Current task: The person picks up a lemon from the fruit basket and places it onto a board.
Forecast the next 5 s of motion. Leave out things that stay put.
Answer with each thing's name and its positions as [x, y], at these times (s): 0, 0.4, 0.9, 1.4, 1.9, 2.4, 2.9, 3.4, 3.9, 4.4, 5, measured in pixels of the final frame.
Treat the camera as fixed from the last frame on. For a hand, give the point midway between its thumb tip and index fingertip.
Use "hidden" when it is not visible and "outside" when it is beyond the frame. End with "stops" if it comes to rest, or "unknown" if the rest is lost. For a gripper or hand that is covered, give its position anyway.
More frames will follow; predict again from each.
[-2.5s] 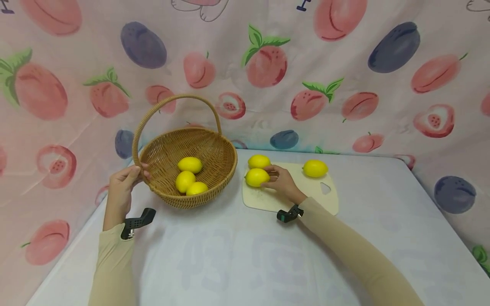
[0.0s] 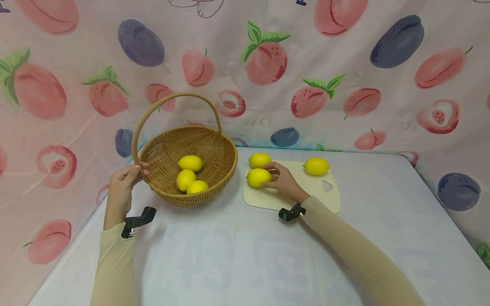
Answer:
right hand: [263, 176] [262, 177] [263, 175] [263, 177] [261, 178] [262, 181] [263, 180] [254, 147] [211, 133] [187, 145] [188, 168]

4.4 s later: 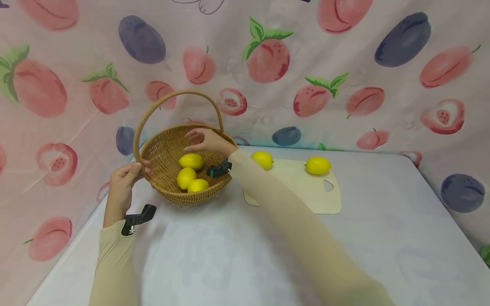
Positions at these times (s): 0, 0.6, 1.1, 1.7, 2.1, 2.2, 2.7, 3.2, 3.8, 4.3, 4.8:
yellow lemon: [198, 186] [198, 186] [199, 188] [193, 188] [191, 188] [192, 188] [190, 188] [185, 174] [183, 164] [183, 152] [186, 147]
right hand: [188, 144] [188, 167] [196, 185] [195, 187] [194, 186] [195, 186] [191, 186] [187, 171] [186, 161] [186, 149] [190, 145]

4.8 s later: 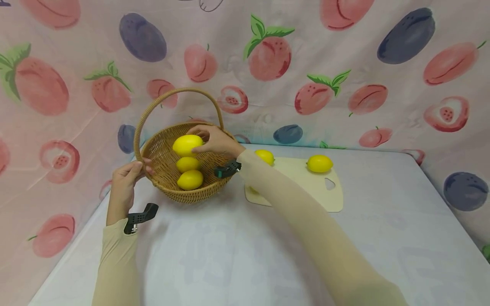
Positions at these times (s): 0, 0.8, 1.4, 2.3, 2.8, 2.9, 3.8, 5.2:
yellow lemon: [188, 145] [203, 152] [233, 149] [280, 154] [287, 162] [287, 163] [280, 171] [277, 170]
right hand: [191, 143] [206, 150] [238, 147] [284, 153] [290, 160] [290, 162] [284, 170] [282, 169]

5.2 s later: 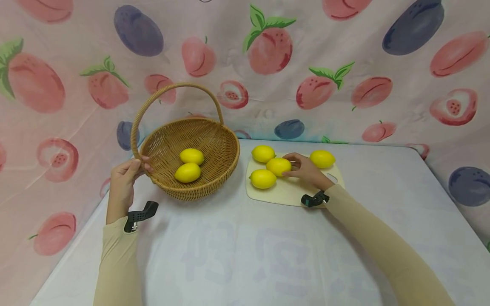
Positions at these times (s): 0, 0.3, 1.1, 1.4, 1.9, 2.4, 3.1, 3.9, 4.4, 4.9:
right hand: [283, 166] [285, 166] [285, 166] [285, 165] [289, 161] [284, 142] [232, 130] [181, 136] [182, 152] [187, 164]

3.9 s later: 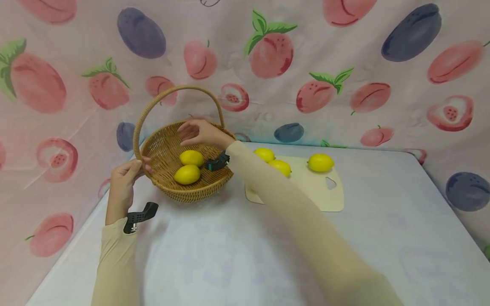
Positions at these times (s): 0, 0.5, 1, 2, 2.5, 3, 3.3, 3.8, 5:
yellow lemon: [187, 174] [187, 174] [187, 174] [192, 183] [189, 183] [182, 173] [179, 161] [180, 144] [202, 138]
right hand: [182, 138] [182, 154] [187, 166] [192, 180] [191, 182] [185, 172] [183, 159] [184, 144] [206, 136]

